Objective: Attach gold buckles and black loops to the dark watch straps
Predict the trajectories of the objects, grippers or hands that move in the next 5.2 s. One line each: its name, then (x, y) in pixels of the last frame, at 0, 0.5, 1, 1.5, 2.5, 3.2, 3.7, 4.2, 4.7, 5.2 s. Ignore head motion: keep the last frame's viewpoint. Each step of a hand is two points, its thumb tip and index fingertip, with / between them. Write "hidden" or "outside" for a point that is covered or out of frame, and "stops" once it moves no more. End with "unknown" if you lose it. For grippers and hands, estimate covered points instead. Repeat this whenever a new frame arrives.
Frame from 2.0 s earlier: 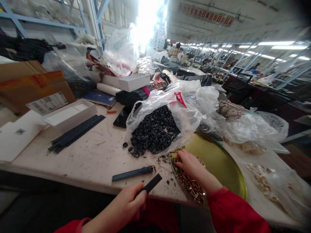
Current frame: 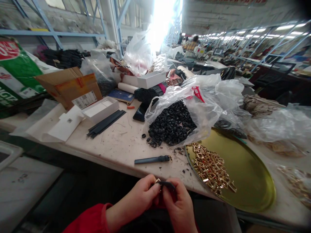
dark watch strap: (164, 185) (168, 196) (155, 166) (154, 153) (160, 196) (162, 180) (158, 179) (162, 196) (161, 211) (148, 161)
gold buckle: (158, 182) (160, 192) hidden hidden (160, 193) (165, 177) (166, 177) (179, 196) (177, 213) (167, 155)
black strap loop: hidden hidden (168, 142) (163, 152) (167, 198) (169, 176) (165, 180) (167, 196) hidden hidden
left hand: (162, 185)/(158, 192) (164, 201)/(159, 209) (155, 169)/(156, 172) (153, 155)/(153, 161) (163, 200)/(162, 191) (163, 187)/(162, 184) (164, 182)/(161, 180) (165, 208)/(165, 200) (163, 225)/(162, 221) (146, 145)/(146, 147)
right hand: (163, 185)/(164, 189) (163, 199)/(167, 202) (169, 145)/(168, 146) (164, 146)/(160, 150) (178, 193)/(166, 198) (167, 179)/(167, 177) (167, 179)/(167, 182) (170, 194)/(170, 193) (167, 211)/(163, 210) (162, 157)/(161, 157)

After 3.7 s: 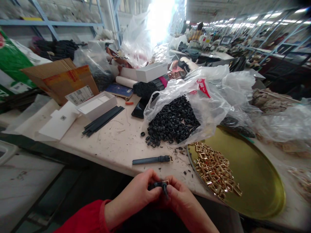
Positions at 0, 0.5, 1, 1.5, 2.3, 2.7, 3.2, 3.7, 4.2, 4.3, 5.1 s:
dark watch strap: (156, 186) (161, 200) (159, 215) (148, 162) (148, 149) stops
dark watch strap: hidden hidden hidden hidden (144, 162) (146, 206) (142, 178) (139, 182) (154, 185) (156, 188) (155, 189)
gold buckle: (166, 183) (179, 202) (177, 219) (168, 157) (167, 149) (167, 145) stops
black strap loop: (164, 186) (165, 206) hidden hidden hidden hidden hidden hidden hidden hidden hidden
black strap loop: hidden hidden hidden hidden hidden hidden hidden (167, 138) (172, 169) (176, 172) (177, 183)
left hand: (163, 189)/(160, 186) (163, 223)/(163, 211) outside (143, 147)/(143, 148) (134, 166)/(130, 165) (148, 206)/(150, 199) (147, 171)/(148, 170) (146, 170)/(150, 164) (148, 201)/(152, 196) (147, 205)/(152, 202) (146, 196)/(146, 204)
right hand: (166, 187)/(166, 188) (169, 205)/(169, 202) (165, 225)/(161, 221) (161, 159)/(160, 159) (168, 153)/(165, 149) (173, 148)/(169, 150) (169, 137)/(169, 138) (168, 136)/(169, 138) (178, 169)/(175, 167) (180, 172)/(176, 169) (175, 184)/(173, 181)

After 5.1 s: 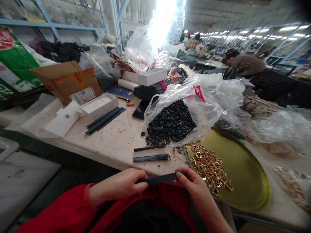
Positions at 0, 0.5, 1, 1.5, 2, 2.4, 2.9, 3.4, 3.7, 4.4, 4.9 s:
dark watch strap: (156, 180) (155, 182) (164, 196) (165, 192) (168, 170) (169, 172) (162, 180) (163, 186) (164, 180) (166, 180) (165, 197)
gold buckle: hidden hidden hidden hidden hidden (199, 149) (171, 174) (170, 178) (160, 182) (161, 180) (156, 193)
black strap loop: (175, 175) (168, 197) (170, 188) hidden hidden hidden hidden hidden hidden hidden hidden
left hand: (149, 185)/(148, 192) (145, 165)/(145, 162) (153, 209)/(148, 207) (163, 199)/(160, 204) (171, 173)/(166, 181) (170, 176)/(166, 182) (163, 182)/(159, 193) (163, 193)/(160, 199) (162, 185)/(159, 191) (164, 186)/(156, 189) (162, 201)/(153, 202)
right hand: (174, 176)/(172, 174) (166, 198)/(169, 198) (168, 190)/(170, 188) (175, 183)/(176, 192) (202, 159)/(200, 162) (202, 150)/(201, 153) (174, 172)/(173, 176) (169, 183)/(169, 181) (165, 180)/(162, 180) (162, 186)/(162, 180) (162, 199)/(163, 201)

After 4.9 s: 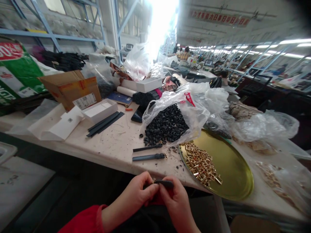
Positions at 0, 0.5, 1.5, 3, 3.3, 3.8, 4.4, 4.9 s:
dark watch strap: (162, 183) (152, 158) (161, 181) (156, 193) (158, 196) (156, 183) (147, 153) (147, 152)
dark watch strap: hidden hidden hidden hidden hidden hidden (105, 122) (114, 131)
gold buckle: (155, 181) (155, 179) (156, 177) (168, 192) (167, 190) (167, 187) (161, 149) (163, 149)
black strap loop: hidden (162, 139) (162, 182) hidden hidden hidden hidden hidden
left hand: (159, 185)/(152, 188) (153, 156)/(152, 160) (158, 182)/(158, 175) (157, 193)/(154, 200) (157, 200)/(155, 208) (154, 189)/(153, 202) (115, 121)/(114, 122) (118, 127)/(118, 128)
right hand: (159, 186)/(161, 188) (166, 140)/(163, 141) (169, 176)/(165, 181) (161, 187)/(161, 192) (162, 195)/(161, 198) (160, 184)/(155, 181) (159, 148)/(159, 146) (165, 149)/(164, 146)

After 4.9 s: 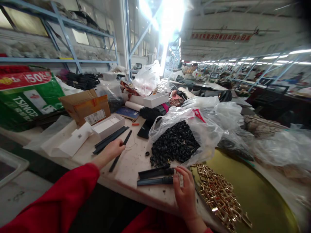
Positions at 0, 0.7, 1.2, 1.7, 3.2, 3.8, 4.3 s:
dark watch strap: (121, 150) (162, 218) (159, 188) (163, 192) (171, 194) (175, 195) (167, 215)
gold buckle: hidden hidden hidden hidden hidden (204, 165) (180, 204)
black strap loop: hidden hidden (183, 150) (176, 180) hidden hidden hidden
left hand: (125, 145)/(125, 146) (169, 206)/(174, 211) (165, 181)/(168, 178) (164, 188)/(168, 196) (170, 198)/(172, 197) (174, 199)/(174, 206) (169, 219)/(169, 227)
right hand: (176, 175)/(175, 170) (174, 181)/(172, 182) (184, 149)/(182, 149) (179, 181)/(177, 174) (174, 199)/(170, 199) (204, 168)/(204, 169) (183, 208)/(183, 201)

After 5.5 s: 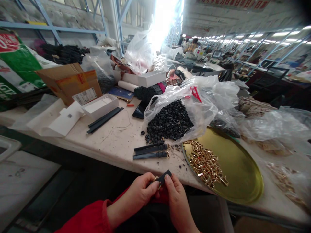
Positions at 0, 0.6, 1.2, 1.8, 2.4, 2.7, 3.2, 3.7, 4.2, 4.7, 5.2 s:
dark watch strap: (162, 179) (159, 197) (157, 166) (156, 152) (152, 159) (154, 166) (155, 170) (151, 170) (150, 191) (155, 207) (155, 197)
gold buckle: (157, 181) (157, 193) (156, 165) hidden hidden hidden hidden (151, 167) (159, 188) (170, 201) (167, 195)
black strap loop: hidden hidden hidden (174, 130) (161, 158) (165, 162) (159, 168) (157, 170) (155, 194) hidden hidden
left hand: (162, 182)/(158, 189) (159, 199)/(158, 205) (159, 171)/(157, 164) (156, 153)/(155, 156) (154, 160)/(153, 165) (154, 167)/(154, 172) (158, 170)/(157, 177) (153, 171)/(154, 164) (156, 191)/(152, 189) (159, 217)/(158, 210) (159, 203)/(156, 199)
right hand: (165, 177)/(162, 179) (160, 201)/(161, 206) (157, 168)/(158, 171) (175, 129)/(173, 130) (166, 159)/(165, 156) (168, 163)/(168, 163) (161, 169)/(160, 168) (164, 170)/(158, 171) (156, 196)/(160, 191) (160, 202)/(161, 198) (161, 192)/(159, 196)

